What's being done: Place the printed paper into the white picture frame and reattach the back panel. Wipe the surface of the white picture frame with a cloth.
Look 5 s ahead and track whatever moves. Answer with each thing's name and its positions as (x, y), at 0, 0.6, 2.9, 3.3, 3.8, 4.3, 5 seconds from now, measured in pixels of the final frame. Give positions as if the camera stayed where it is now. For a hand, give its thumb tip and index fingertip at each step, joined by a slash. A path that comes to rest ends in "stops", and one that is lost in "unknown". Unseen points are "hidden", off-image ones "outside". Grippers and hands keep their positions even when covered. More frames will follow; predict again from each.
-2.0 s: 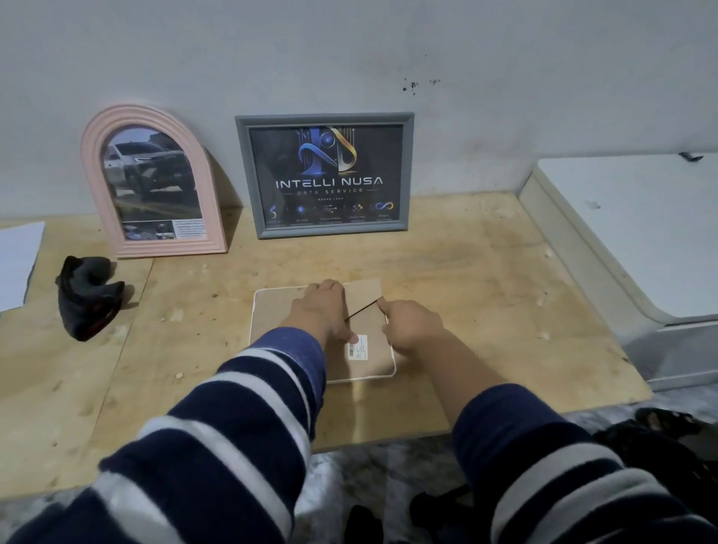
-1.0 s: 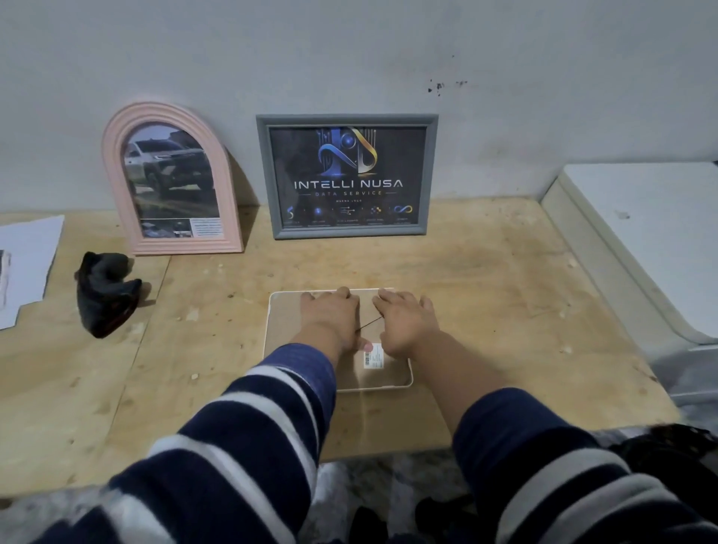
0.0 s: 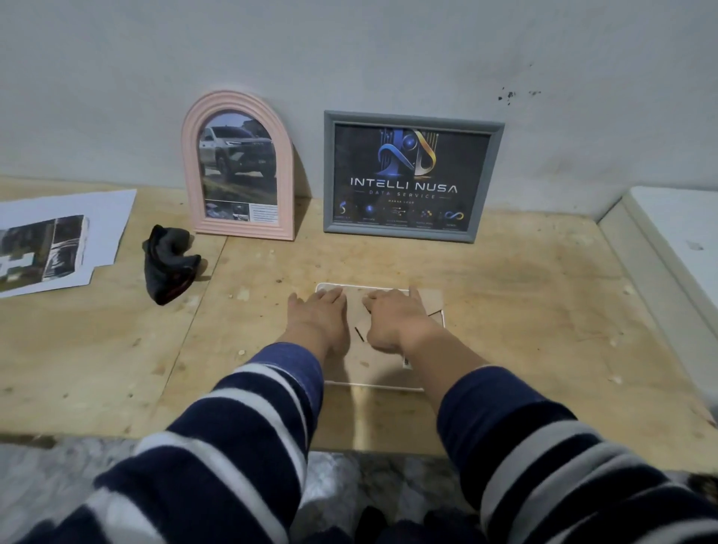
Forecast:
white picture frame: (377, 337) (379, 336) (299, 315) (201, 314) (93, 339) (98, 343) (247, 328)
black cloth: (169, 264) (169, 264) (169, 264) (169, 264) (165, 256) (181, 266) (302, 276)
left hand: (342, 322)/(343, 288) (331, 345)/(332, 306) (229, 296)/(258, 304) (119, 295)/(149, 309) (8, 336)/(26, 336) (13, 339)/(37, 332) (179, 301)/(198, 310)
right hand: (378, 326)/(365, 296) (365, 347)/(356, 316) (322, 308)/(310, 320) (247, 310)/(236, 321) (160, 238)/(158, 231) (173, 252)/(171, 242) (294, 254)/(282, 248)

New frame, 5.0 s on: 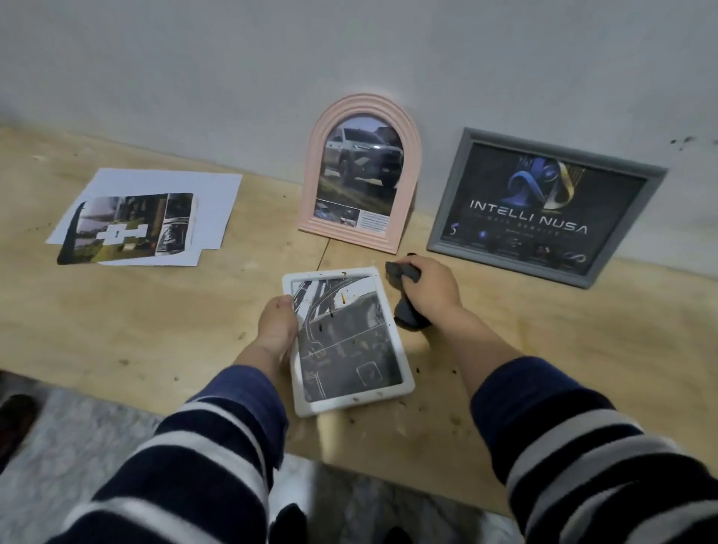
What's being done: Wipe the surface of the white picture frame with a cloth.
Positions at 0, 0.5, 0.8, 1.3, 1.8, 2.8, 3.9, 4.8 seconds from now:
white picture frame: (346, 340) (346, 340) (345, 338) (343, 340) (348, 331) (351, 325) (361, 361) (361, 364)
black cloth: (407, 295) (397, 302) (408, 339) (422, 406) (440, 383) (401, 460) (379, 322) (405, 427)
left hand: (285, 300)/(300, 312) (286, 306)/(290, 301) (282, 309)/(297, 309) (285, 311)/(303, 312) (294, 344)/(303, 321) (293, 330)/(292, 316) (366, 424)/(308, 329) (367, 422)/(316, 335)
right hand: (410, 274)/(396, 265) (409, 309)/(374, 289) (414, 339)/(385, 313) (429, 397)/(400, 373) (456, 349)/(444, 326) (392, 441)/(362, 423) (383, 325)/(371, 293) (415, 381)/(389, 365)

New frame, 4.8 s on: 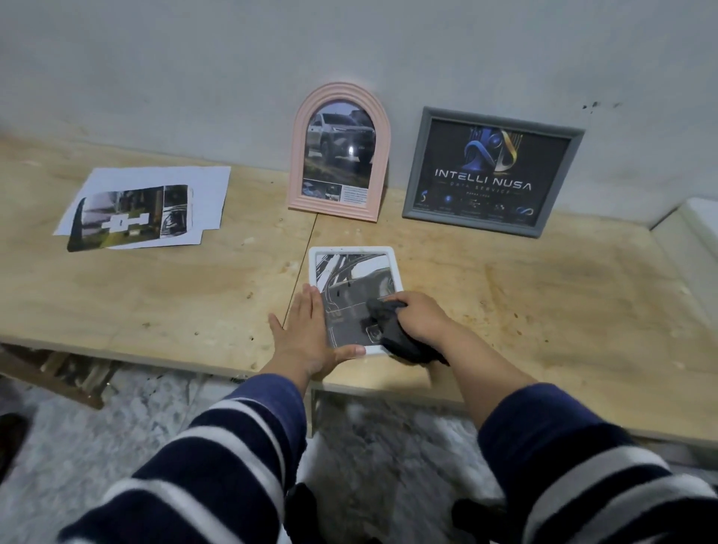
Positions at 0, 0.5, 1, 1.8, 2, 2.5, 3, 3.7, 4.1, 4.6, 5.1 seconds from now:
black cloth: (398, 333) (393, 322) (403, 305) (386, 318) (388, 339) (366, 284) (354, 310) (341, 285) (334, 296) (344, 334) (340, 325)
left hand: (367, 346)/(316, 284) (384, 299)/(385, 306) (374, 326)/(336, 277) (368, 346)/(311, 287) (370, 348)/(312, 286) (367, 348)/(308, 286) (368, 349)/(307, 285) (346, 353)/(310, 293) (343, 350)/(309, 292) (345, 355)/(307, 296) (347, 355)/(306, 296)
right hand: (403, 311)/(380, 303) (406, 300)/(392, 296) (412, 269)/(409, 268) (394, 283)/(392, 274) (395, 310)/(393, 301) (371, 250)/(371, 252) (360, 299)/(333, 292) (353, 270)/(336, 274) (335, 281)/(321, 267) (348, 323)/(318, 312) (357, 311)/(323, 315)

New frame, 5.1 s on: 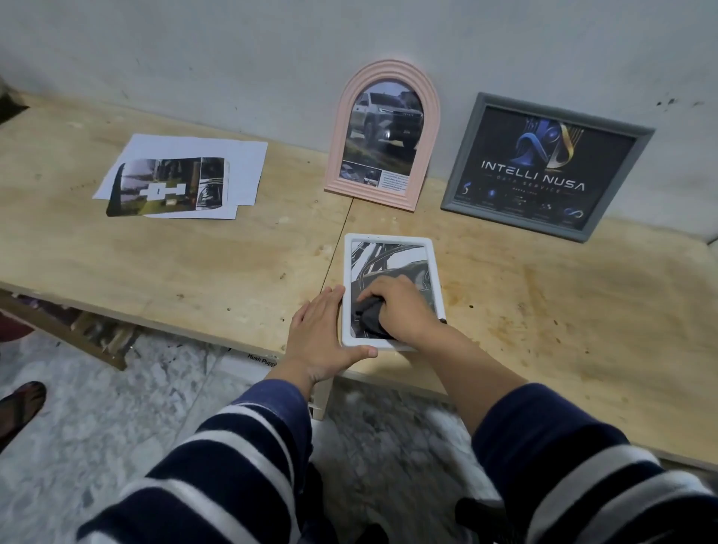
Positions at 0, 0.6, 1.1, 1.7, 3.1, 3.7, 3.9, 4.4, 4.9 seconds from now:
white picture frame: (393, 290) (392, 291) (394, 293) (391, 292) (398, 293) (333, 275) (273, 235) (182, 141) (228, 119)
black cloth: (374, 315) (396, 308) (406, 252) (378, 250) (456, 330) (396, 312) (339, 268) (254, 191) (245, 203)
left hand: (379, 347)/(341, 282) (386, 329)/(343, 282) (355, 276)/(337, 251) (352, 276)/(338, 252) (351, 277)/(342, 281) (283, 274)/(288, 272) (216, 236)/(231, 235) (114, 142)/(127, 140) (170, 119)/(183, 120)
right hand: (392, 303)/(357, 303) (412, 292)/(392, 277) (420, 238)/(417, 230) (392, 242)/(382, 242) (462, 308)/(449, 306) (402, 289)/(384, 276) (352, 248)/(338, 232) (271, 175)/(266, 170) (276, 103)/(259, 125)

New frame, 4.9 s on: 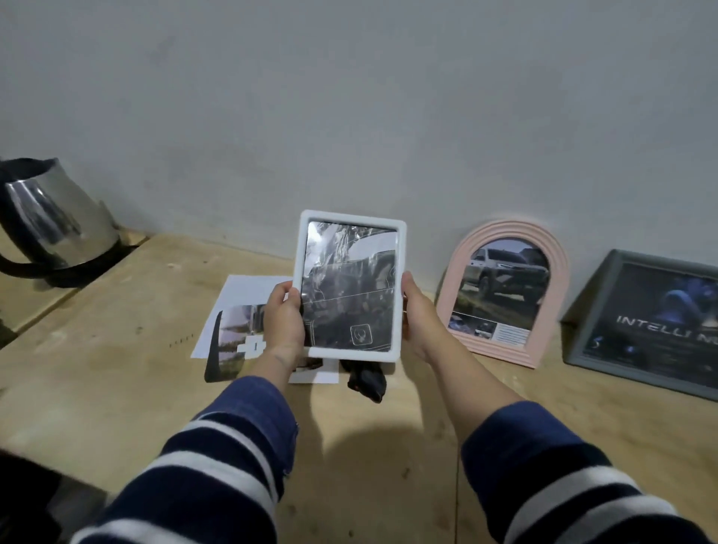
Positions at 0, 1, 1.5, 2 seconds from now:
white picture frame: (349, 286) outside outside outside
left hand: (292, 290)/(300, 286) outside outside outside
right hand: (403, 272)/(379, 289) outside outside outside

